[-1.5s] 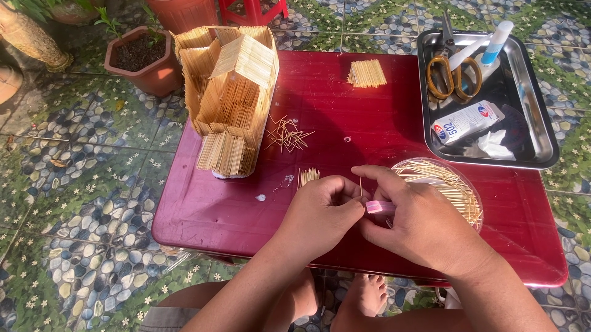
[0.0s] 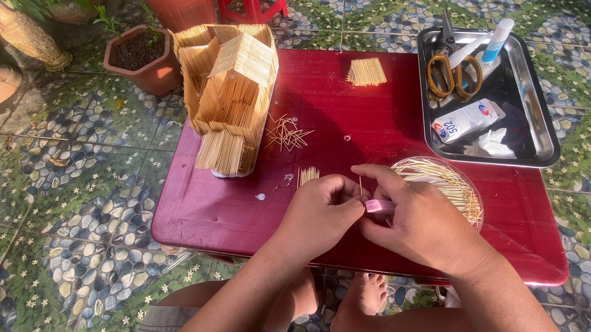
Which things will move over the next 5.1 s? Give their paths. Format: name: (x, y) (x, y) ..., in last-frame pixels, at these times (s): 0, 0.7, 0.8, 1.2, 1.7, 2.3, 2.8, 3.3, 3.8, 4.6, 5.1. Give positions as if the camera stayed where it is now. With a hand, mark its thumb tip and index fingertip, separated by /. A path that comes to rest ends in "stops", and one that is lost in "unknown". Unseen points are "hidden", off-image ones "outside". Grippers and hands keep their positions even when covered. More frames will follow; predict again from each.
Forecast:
pink nail clipper: (379, 206) (378, 206) (378, 206) (379, 206) (378, 206) (378, 205) (378, 206) (377, 206) (377, 206) (379, 206) (389, 197)
left hand: (355, 204)/(362, 208) (355, 204)/(366, 206) (355, 205)/(365, 207) (356, 205)/(365, 207) (356, 204)/(366, 204) (356, 204)/(365, 206) (356, 204)/(365, 207) (353, 206)/(364, 208) (354, 208)/(365, 207) (357, 202)/(365, 205) (364, 192)/(364, 205)
right hand: (367, 224)/(355, 171) (368, 224)/(356, 171) (367, 225)/(356, 171) (369, 225)/(355, 172) (369, 225)/(355, 172) (369, 225)/(356, 171) (368, 226)/(356, 171) (368, 226)/(356, 172) (368, 225)/(355, 171) (368, 223)/(355, 169) (358, 223)/(379, 138)

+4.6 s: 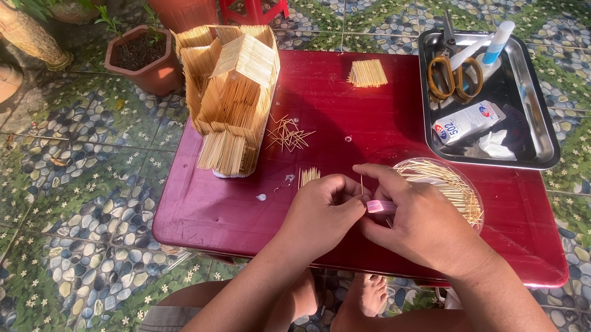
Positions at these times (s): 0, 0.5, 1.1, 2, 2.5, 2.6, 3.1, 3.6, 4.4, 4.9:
pink nail clipper: (380, 207) (390, 198) (456, 185) (424, 178) (417, 185) (418, 185) (432, 177) (400, 195) (389, 204) (388, 205)
wooden toothpick: (362, 189) (360, 183) (355, 179) (359, 178) (367, 182) (369, 182) (377, 186) (366, 179) stops
left hand: (358, 203)/(366, 206) (365, 193)/(365, 206) (363, 183)/(367, 194) (363, 188)/(368, 192) (375, 199)/(372, 206) (375, 201)/(373, 207) (374, 197)/(374, 202) (368, 190)/(369, 197) (368, 198)/(372, 195) (365, 200)/(370, 194)
right hand: (369, 223)/(356, 170) (359, 224)/(380, 140) (407, 166)/(419, 164) (384, 176)/(379, 170) (374, 189)/(372, 190) (376, 187)/(374, 189) (391, 173)/(389, 182) (362, 220)/(382, 150) (359, 222)/(365, 160) (363, 215)/(366, 165)

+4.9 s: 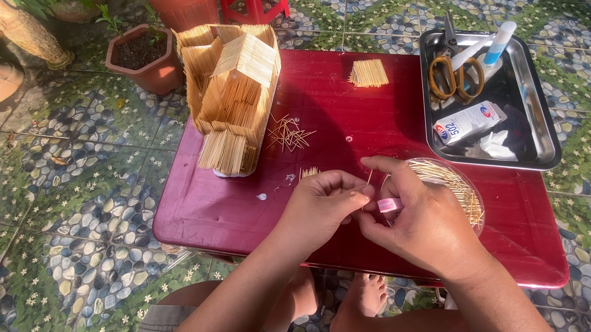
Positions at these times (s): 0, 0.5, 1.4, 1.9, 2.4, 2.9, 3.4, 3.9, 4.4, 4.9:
pink nail clipper: (389, 205) (402, 192) (428, 181) (443, 187) (445, 185) (452, 175) (429, 180) (421, 183) (420, 182) (402, 183)
wooden toothpick: (368, 181) (296, 168) hidden hidden hidden hidden hidden hidden hidden hidden
wooden toothpick: hidden hidden hidden hidden hidden (407, 163) (380, 169) (377, 170) (370, 173) (368, 168)
left hand: (366, 199)/(371, 194) (297, 177)/(294, 173) (302, 188)/(302, 181) (317, 179)/(319, 176) (326, 182)/(328, 179) (342, 183)/(349, 183) (376, 200)/(377, 185) (376, 197)/(376, 179) (364, 196)/(371, 181) (361, 186)/(366, 190)
right hand: (363, 214)/(367, 164) (374, 194)/(391, 139) (410, 180)/(403, 155) (426, 202)/(428, 192) (427, 187)/(429, 195) (417, 177)/(416, 181) (384, 184)/(378, 189) (377, 186)/(372, 193) (380, 185)/(377, 187) (398, 175)/(392, 188)

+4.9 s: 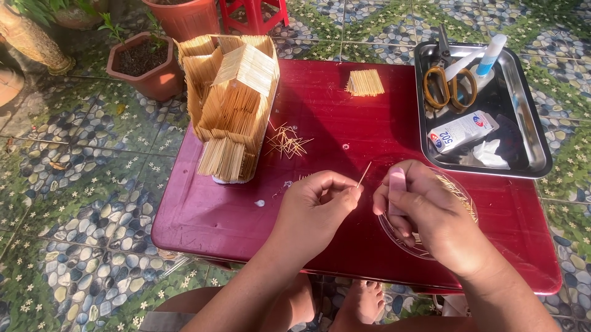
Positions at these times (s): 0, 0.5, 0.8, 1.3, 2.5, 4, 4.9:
pink nail clipper: (397, 190) (379, 193) (410, 158) (407, 164) (406, 168) (392, 180) (390, 181)
wooden toothpick: (364, 175) (367, 178) (367, 180) (367, 181) (366, 187) (362, 187) (363, 190)
left hand: (357, 192)/(363, 197) (357, 196)/(358, 204) (360, 199)/(363, 204) (361, 198)/(363, 209) (358, 197)/(355, 211) (363, 201)/(368, 200) (365, 198)/(369, 203)
right hand: (393, 183)/(388, 195) (373, 197)/(380, 220) (409, 162)/(409, 194) (400, 163)/(414, 200) (404, 174)/(398, 184) (385, 184)/(378, 197) (379, 184)/(389, 209)

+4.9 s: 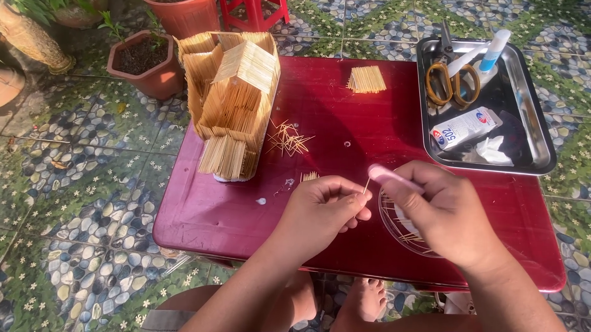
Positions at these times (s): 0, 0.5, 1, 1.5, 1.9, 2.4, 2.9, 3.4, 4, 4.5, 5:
pink nail clipper: (393, 179) (399, 174) (410, 186) (390, 203) (389, 202) (392, 200) (399, 190) (408, 184) (429, 190) (424, 189) (420, 193)
wooden toothpick: (366, 188) (346, 172) (351, 189) (363, 197) (365, 197) (361, 194) (295, 178) hidden hidden hidden hidden
left hand: (367, 196)/(372, 201) (336, 186)/(344, 189) (354, 197)/(358, 195) (365, 204)/(368, 206) (366, 205)/(369, 208) (361, 203)/(366, 208) (292, 188)/(291, 186) (303, 191)/(302, 189) (326, 187)/(330, 188) (327, 190)/(332, 188) (330, 191)/(335, 187)
right hand: (381, 182)/(392, 207) (386, 178)/(401, 200) (390, 200)/(390, 191) (356, 233)/(363, 175) (360, 232)/(369, 178) (353, 242)/(368, 172) (368, 209)/(379, 161) (384, 195)/(387, 162) (405, 207)/(416, 196) (412, 194)/(420, 198) (411, 199)/(415, 198)

